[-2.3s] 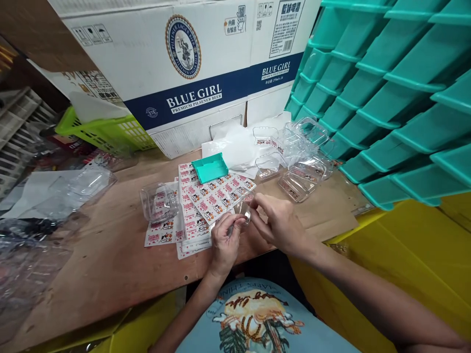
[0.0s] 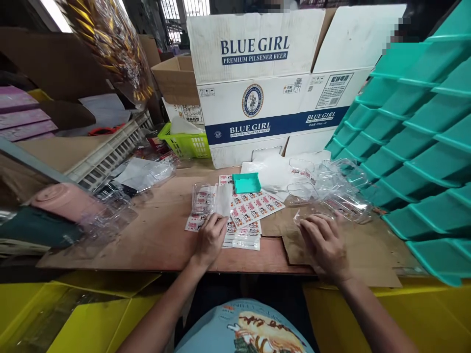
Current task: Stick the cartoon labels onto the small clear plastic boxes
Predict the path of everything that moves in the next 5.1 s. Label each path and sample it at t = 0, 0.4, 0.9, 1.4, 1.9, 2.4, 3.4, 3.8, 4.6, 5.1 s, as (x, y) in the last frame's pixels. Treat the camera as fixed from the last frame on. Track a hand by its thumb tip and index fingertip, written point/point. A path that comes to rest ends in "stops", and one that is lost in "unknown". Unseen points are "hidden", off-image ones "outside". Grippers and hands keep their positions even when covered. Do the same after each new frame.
partly used cartoon sticker sheet: (212, 211) (240, 215) (263, 222) (242, 210) (247, 210) (247, 212) (236, 209) stops
small clear plastic box: (311, 224) (321, 235) stops
left hand: (227, 224)/(234, 216) (258, 234)/(263, 219) (248, 217)/(248, 212) (240, 220)/(242, 215) (250, 228)/(247, 218) (252, 231)/(250, 224) (231, 191)/(240, 189) (234, 178)/(234, 181) (239, 205)/(266, 205) (230, 210)/(219, 186)
right hand: (300, 227)/(297, 223) (267, 215)/(266, 193) (283, 201)/(275, 187) (248, 226)/(244, 219) (255, 229)/(251, 225) (257, 230)/(252, 229) (271, 214)/(261, 213) (265, 216)/(255, 214) (261, 224)/(263, 213) (275, 222)/(275, 225)

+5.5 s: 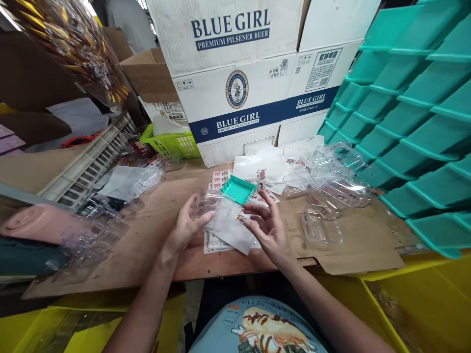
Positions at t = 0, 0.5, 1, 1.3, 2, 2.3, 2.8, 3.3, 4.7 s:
small clear plastic box: (208, 207) (222, 217) (262, 240) (271, 248) (252, 225) stops
small clear plastic box: (211, 209) (253, 231) stops
left hand: (217, 213)/(211, 195) (218, 215)/(227, 204) (250, 223)/(260, 225) (249, 239)/(256, 238) (259, 231)/(255, 214) (261, 234)/(260, 223) (260, 233)/(260, 222) (260, 234)/(259, 221) (251, 224)/(254, 224)
right hand: (246, 223)/(260, 195) (264, 220)/(285, 189) (290, 241)/(271, 184) (290, 228)/(275, 181) (286, 258)/(270, 234) (285, 253)/(270, 231) (281, 249)/(268, 230) (276, 249)/(267, 228) (278, 254)/(267, 219)

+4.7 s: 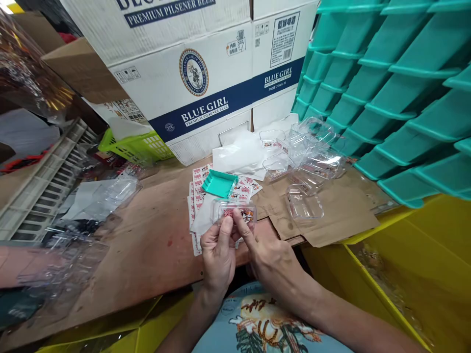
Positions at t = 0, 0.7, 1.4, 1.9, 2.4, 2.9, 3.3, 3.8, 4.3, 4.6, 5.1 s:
partly used cartoon sticker sheet: (207, 215) (207, 215) (223, 219) (208, 218) stops
small clear plastic box: (235, 216) (329, 138) stops
small clear plastic box: hidden (240, 229) (256, 212) (253, 205) (253, 205) (253, 205) (253, 205) (253, 205) (253, 205) (253, 205) (264, 208)
left hand: (230, 219)/(234, 218) (227, 216)/(224, 203) (213, 222)/(207, 209) (201, 219)/(200, 211) (209, 217)/(204, 205) (210, 215)/(202, 202) (209, 215)/(202, 205) (198, 215)/(226, 225) (227, 213)/(237, 198) (261, 223)/(253, 189) (255, 226)/(261, 201)
right hand: (264, 241)/(247, 210) (323, 148)/(344, 114) (251, 221)/(249, 196) (230, 227)/(222, 217) (217, 217)/(215, 215) (216, 215)/(214, 215) (225, 198)/(225, 204) (226, 201)/(231, 197) (242, 215)/(241, 216) (312, 193)/(310, 186) (261, 220)/(277, 179)

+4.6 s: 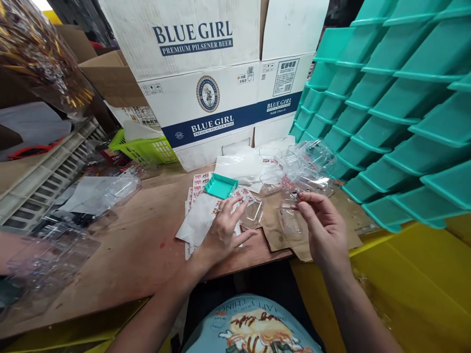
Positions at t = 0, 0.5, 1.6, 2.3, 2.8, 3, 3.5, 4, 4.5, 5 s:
small clear plastic box: (251, 211) (257, 217) (234, 221) (231, 220) (232, 221) (232, 221) (232, 219) (234, 219) (229, 216) (238, 217)
left hand: (253, 230)/(248, 198) (247, 234)/(254, 211) (243, 231)/(245, 218) (242, 231)/(243, 217) (241, 230)/(243, 218) (240, 230)/(242, 217) (241, 229)/(242, 215) (232, 219)/(239, 216) (228, 215)/(233, 216) (234, 217)/(241, 221)
right hand: (299, 205)/(298, 199) (253, 229)/(270, 191) (255, 239)/(249, 229) (249, 237)/(244, 228) (247, 235)/(244, 228) (246, 232)/(244, 228) (245, 232)/(244, 227) (245, 227)/(241, 226) (246, 232)/(251, 209) (246, 232)/(249, 203)

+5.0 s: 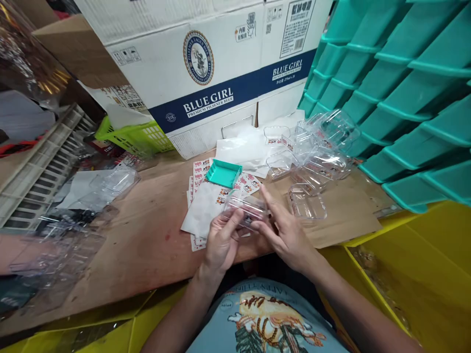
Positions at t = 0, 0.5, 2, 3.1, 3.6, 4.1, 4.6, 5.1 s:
partly used cartoon sticker sheet: (206, 211) (211, 213) (233, 245) (232, 247) (215, 242) (212, 239) stops
small clear plastic box: (245, 209) (339, 125) hidden hidden hidden hidden hidden hidden
small clear plastic box: (121, 179) (121, 179) (121, 179) (121, 179) (121, 179) (121, 179) (115, 177) (151, 191)
small clear plastic box: hidden hidden hidden hidden hidden (100, 182) (119, 177) (154, 191)
left hand: (241, 209)/(249, 212) (206, 201)/(195, 189) (232, 211)/(239, 209) (233, 209)/(234, 205) (222, 198)/(233, 203) (234, 203)/(239, 191) (130, 183)/(104, 169) (149, 202)/(144, 181)
right hand: (255, 225)/(256, 192) (334, 126)/(357, 97) (232, 208)/(227, 206) (236, 199)/(238, 202) (259, 178)/(264, 177) (243, 202)/(242, 203) (232, 226)/(229, 198) (228, 230)/(222, 200)

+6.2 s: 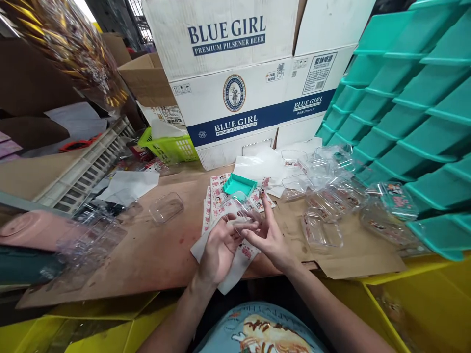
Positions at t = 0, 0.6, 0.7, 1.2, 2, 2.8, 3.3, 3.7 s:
small clear plastic box: (245, 212) (250, 221) (251, 223) (249, 223) (248, 223) (243, 218) (282, 213) (347, 174)
left hand: (236, 223)/(239, 219) (257, 230)/(255, 218) (259, 232)/(258, 221) (257, 235)/(258, 220) (257, 234)/(257, 223) (246, 221)/(250, 216) (258, 226)/(256, 218) (231, 224)/(225, 221)
right hand: (243, 230)/(262, 195) (275, 248)/(263, 228) (273, 248)/(262, 229) (269, 245)/(259, 227) (264, 241)/(256, 227) (263, 240)/(266, 215) (293, 218)/(299, 188) (326, 182)/(336, 161)

